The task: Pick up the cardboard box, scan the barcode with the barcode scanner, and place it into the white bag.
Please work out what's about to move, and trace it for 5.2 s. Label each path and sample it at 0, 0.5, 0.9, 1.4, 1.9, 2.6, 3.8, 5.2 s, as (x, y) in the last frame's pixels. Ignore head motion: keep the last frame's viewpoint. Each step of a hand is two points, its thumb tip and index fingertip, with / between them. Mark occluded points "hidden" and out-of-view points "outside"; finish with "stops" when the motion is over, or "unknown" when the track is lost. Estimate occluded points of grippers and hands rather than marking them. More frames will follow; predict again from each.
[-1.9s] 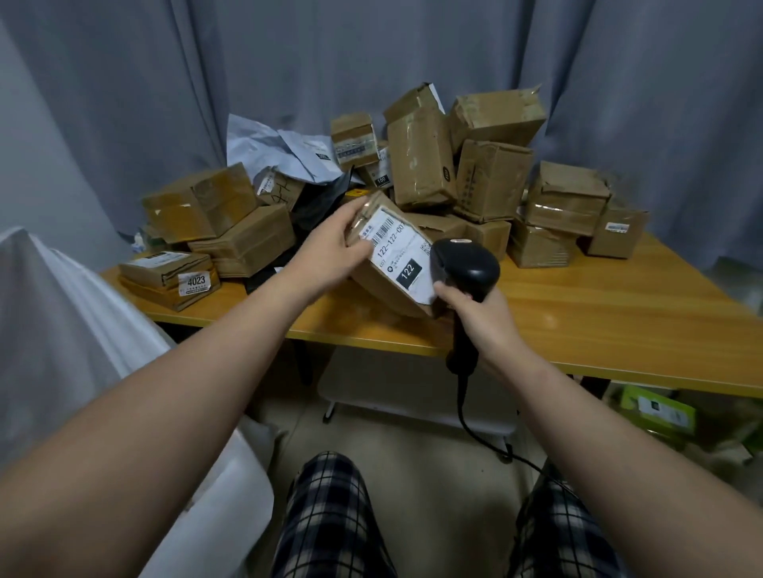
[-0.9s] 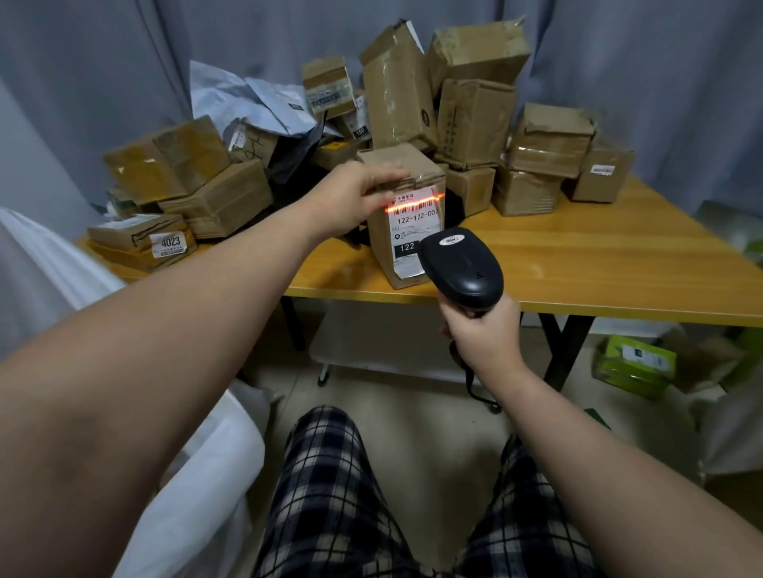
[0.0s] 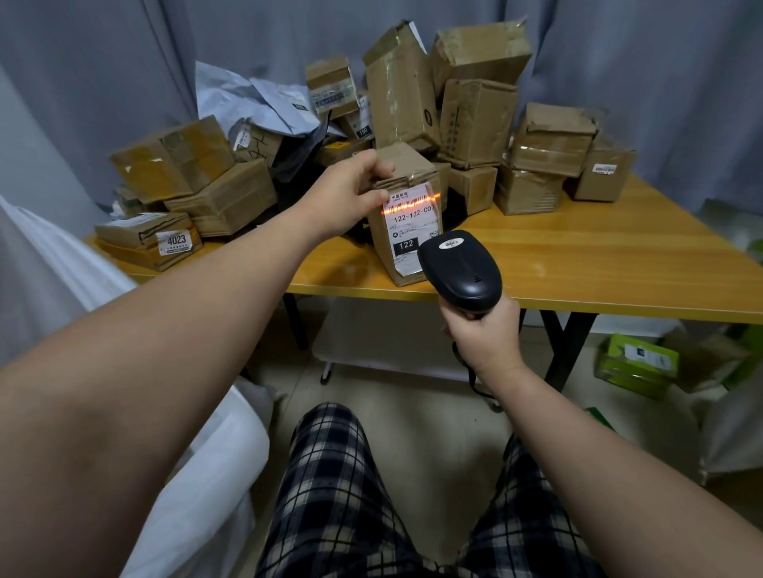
black barcode scanner: (461, 274) (475, 286) (440, 265) (137, 353) (193, 357) (202, 293) (477, 201) (439, 242)
small cardboard box labeled 122: (404, 216) (402, 215) (374, 216) (48, 365) (117, 426) hidden hidden hidden
wide cardboard box labeled 010: (442, 182) (442, 182) (442, 182) (442, 182) (442, 182) (442, 182) (397, 205) (379, 243)
left hand: (385, 193)/(391, 178) (379, 193)/(377, 189) (331, 179)/(335, 180) outside (40, 462)/(47, 460) (155, 405)/(161, 407) (421, 219)/(426, 159) (374, 240)/(336, 211)
right hand: (438, 294)/(447, 290) (449, 306)/(455, 301) (416, 290)/(426, 281) (127, 390)/(138, 361) (190, 388)/(193, 359) (213, 335)/(213, 324) (458, 211)/(462, 211) (414, 257)/(427, 240)

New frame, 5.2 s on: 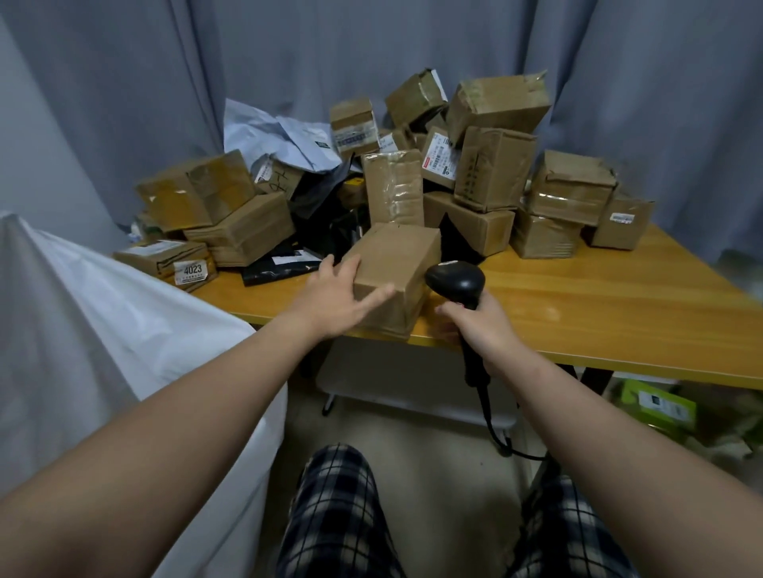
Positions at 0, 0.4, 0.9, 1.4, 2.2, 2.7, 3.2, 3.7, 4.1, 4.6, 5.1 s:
black barcode scanner: (459, 290) (484, 263) (513, 236) (521, 250) (515, 260) (478, 273) (491, 268) (482, 277) (485, 293) (485, 293) (337, 302)
wide cardboard box labeled 010: (391, 277) (400, 278) (411, 253) (425, 258) (415, 296) (410, 225) (429, 266) (417, 261) (412, 257) (416, 262) (251, 288)
left hand: (394, 287)/(355, 252) (393, 275)/(351, 255) (375, 277)/(363, 259) (354, 223)/(368, 232) (363, 276)/(362, 288) (394, 232)/(369, 187) (430, 284)/(378, 220) (416, 282)/(380, 228) (414, 276)/(377, 229) (419, 285)/(371, 231) (300, 335)/(215, 278)
right hand: (433, 305)/(446, 286) (456, 263)/(473, 250) (484, 232)/(485, 232) (491, 240)/(491, 244) (482, 257)/(492, 251) (457, 301)/(474, 295) (464, 277)/(470, 257) (455, 295)/(463, 309) (462, 313)/(469, 338) (461, 313)/(468, 340) (315, 334)/(327, 353)

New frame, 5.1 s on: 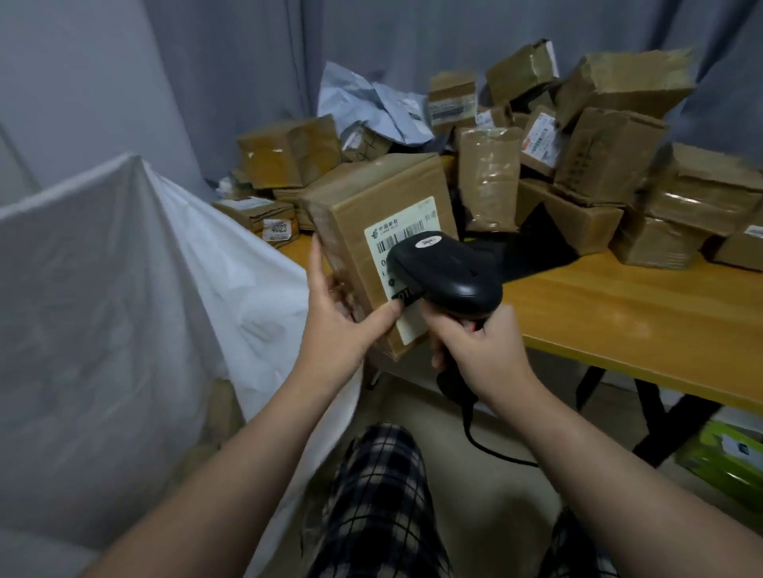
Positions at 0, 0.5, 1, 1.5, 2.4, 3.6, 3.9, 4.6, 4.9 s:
black barcode scanner: (448, 278) (222, 351) (205, 399) (253, 352) (591, 226) (599, 169) (625, 214) (619, 240) (615, 270)
wide cardboard box labeled 010: (381, 248) (153, 361) (125, 472) (68, 470) stops
taped cardboard box labeled 070: (489, 179) (489, 179) (489, 179) (489, 179) (489, 179) (540, 180) (536, 226) (555, 272) (542, 275)
left hand: (398, 306)/(323, 235) (184, 388)/(107, 362) (161, 488)/(113, 455) (215, 380)/(200, 345) (498, 242)/(491, 209) (527, 180)/(506, 173) (514, 211)/(477, 219) (507, 263)/(518, 234) (498, 248)/(479, 253)
right hand: (420, 307)/(431, 329) (219, 368)/(233, 367) (201, 418)/(220, 423) (248, 373)/(264, 375) (567, 237)/(588, 247) (578, 164)/(568, 169) (595, 211)/(586, 215) (596, 255)/(609, 244) (591, 290)/(597, 286)

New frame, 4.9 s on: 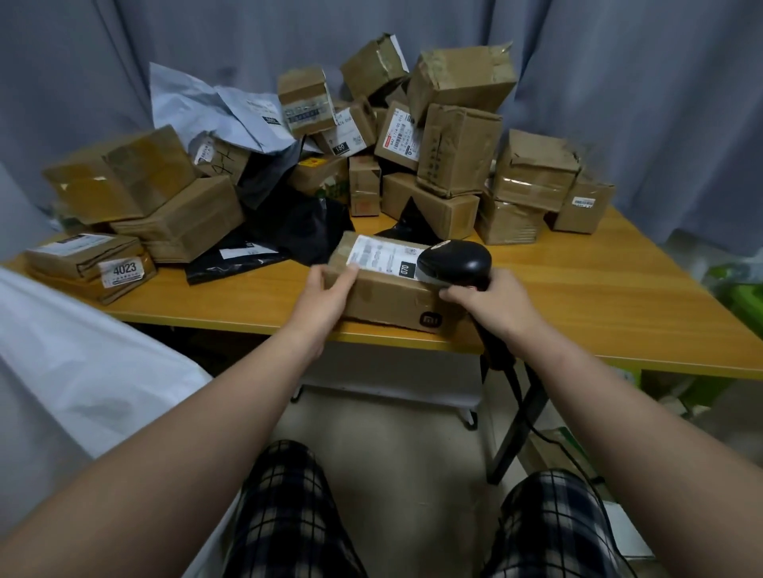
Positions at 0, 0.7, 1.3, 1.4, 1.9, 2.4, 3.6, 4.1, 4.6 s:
black barcode scanner: (457, 267) (442, 273) (444, 274) (448, 283) (448, 296) (450, 298) (68, 382) (122, 454) (149, 468)
taped cardboard box labeled 070: (396, 282) (385, 259) (378, 257) (379, 258) (380, 257) (376, 254) outside (56, 518) (106, 521)
left hand: (353, 262)/(342, 266) (378, 271)/(328, 203) (371, 270)/(330, 229) (371, 272)/(329, 229) (371, 272)/(328, 230) (371, 268)/(329, 228) outside (79, 498)/(5, 530) (119, 523)/(53, 526)
right hand: (439, 289)/(446, 283) (417, 288)/(423, 267) (416, 298)/(427, 323) (423, 308)/(432, 334) (424, 319)/(428, 346) (426, 322)/(431, 345) (64, 416)/(93, 424) (125, 467)/(144, 458) (151, 474)/(169, 466)

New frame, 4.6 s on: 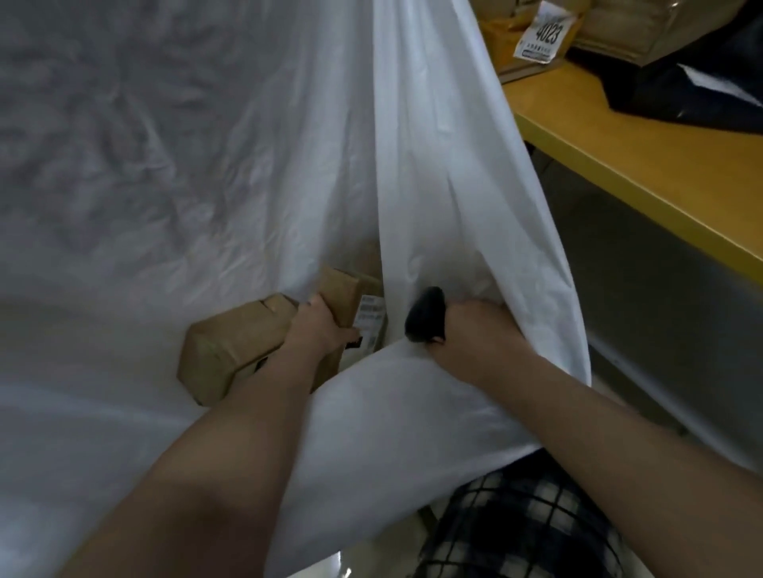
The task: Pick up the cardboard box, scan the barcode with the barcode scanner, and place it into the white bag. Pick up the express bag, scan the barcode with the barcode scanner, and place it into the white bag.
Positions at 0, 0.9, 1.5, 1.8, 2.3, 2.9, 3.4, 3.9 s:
black barcode scanner: (427, 316) outside outside outside outside hidden hidden hidden
left hand: (363, 332)/(314, 294) outside outside outside unknown
right hand: (431, 326)/(442, 326) outside outside outside outside unknown

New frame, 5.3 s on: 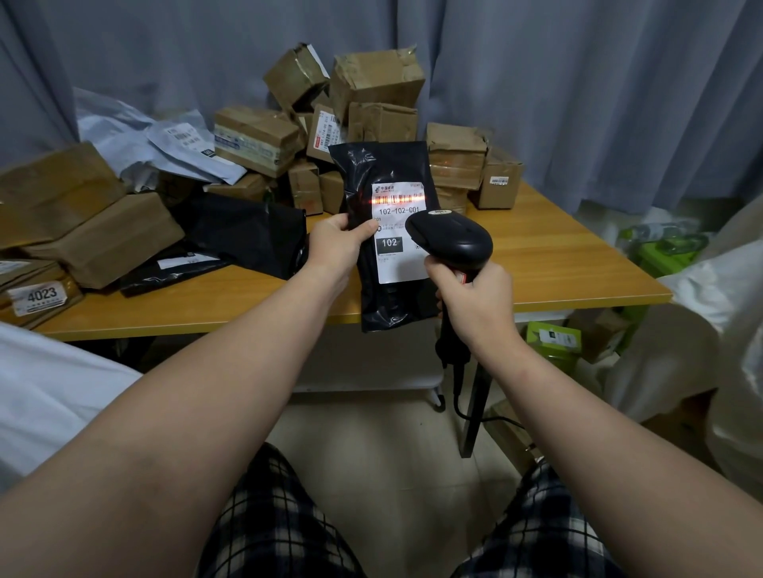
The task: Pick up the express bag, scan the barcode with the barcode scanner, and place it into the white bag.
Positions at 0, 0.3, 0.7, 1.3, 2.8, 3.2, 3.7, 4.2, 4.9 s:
black barcode scanner: (451, 242) (449, 246) (447, 266) (412, 258) (89, 461) (85, 438) (342, 274) (375, 254) (371, 227)
black express bag labeled 102: (391, 235) (389, 236) (387, 240) (356, 233) (25, 518) outside outside hidden hidden
black express bag labeled 122: (247, 234) (247, 234) (247, 234) (247, 234) (247, 234) (247, 234) (247, 234) (247, 234) (275, 213)
left hand: (375, 223)/(374, 218) (373, 224)/(372, 219) (370, 227)/(369, 222) (339, 230)/(338, 223) (19, 547)/(6, 538) (19, 460)/(9, 458) (262, 295)/(249, 275) (294, 264)/(284, 256) (242, 135)/(244, 133)
right hand: (430, 259)/(449, 290) (427, 265)/(446, 294) (424, 286)/(461, 320) (386, 276)/(416, 312) (82, 483)/(109, 481) (77, 460)/(113, 464) (329, 287)/(353, 302) (359, 260)/(367, 285) (345, 245)/(358, 219)

